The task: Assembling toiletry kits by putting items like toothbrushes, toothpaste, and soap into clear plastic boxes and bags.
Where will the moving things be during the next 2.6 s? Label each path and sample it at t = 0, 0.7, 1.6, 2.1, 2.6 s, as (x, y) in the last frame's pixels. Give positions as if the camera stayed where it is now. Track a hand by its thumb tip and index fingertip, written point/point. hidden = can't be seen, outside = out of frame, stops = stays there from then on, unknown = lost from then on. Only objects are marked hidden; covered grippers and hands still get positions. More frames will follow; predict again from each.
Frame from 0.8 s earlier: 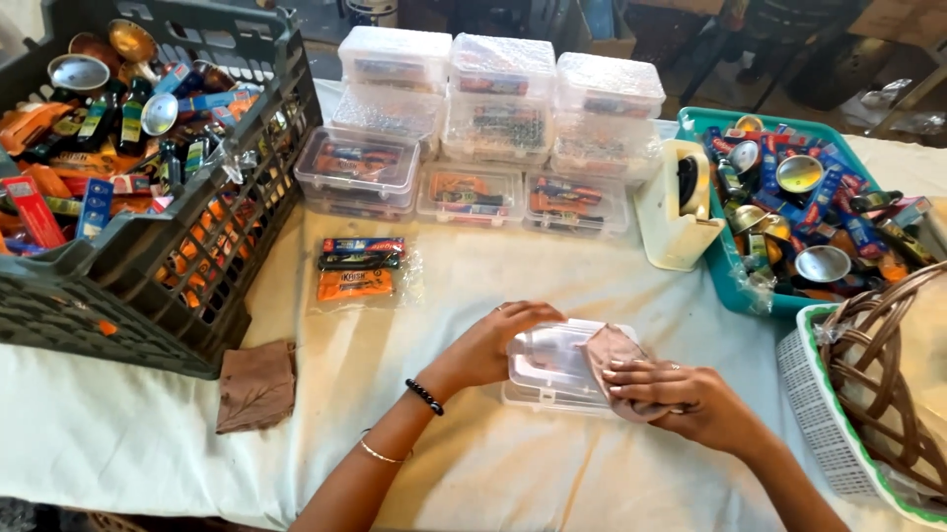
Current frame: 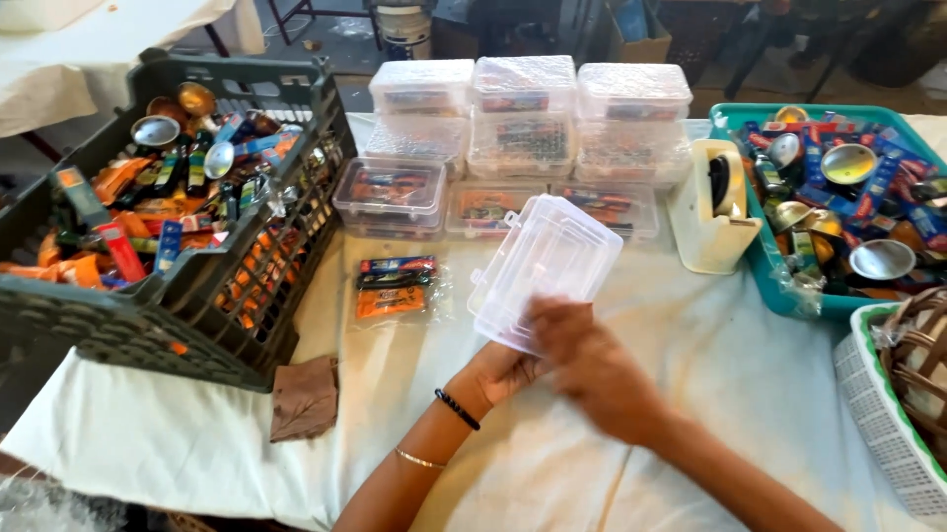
clear plastic box with hinged lid: (547, 273) (582, 309) (566, 305) (561, 286) (558, 278)
brown wiping cloth: (559, 328) (610, 272) (612, 280) (559, 301) (553, 300)
left hand: (539, 317)/(564, 309) (566, 335)/(588, 336) (558, 333)/(578, 330) (545, 324)/(564, 319) (543, 324)/(557, 322)
right hand: (565, 381)/(553, 342) (571, 310)/(554, 286) (579, 293)/(574, 277) (521, 354)/(507, 335) (535, 344)/(507, 335)

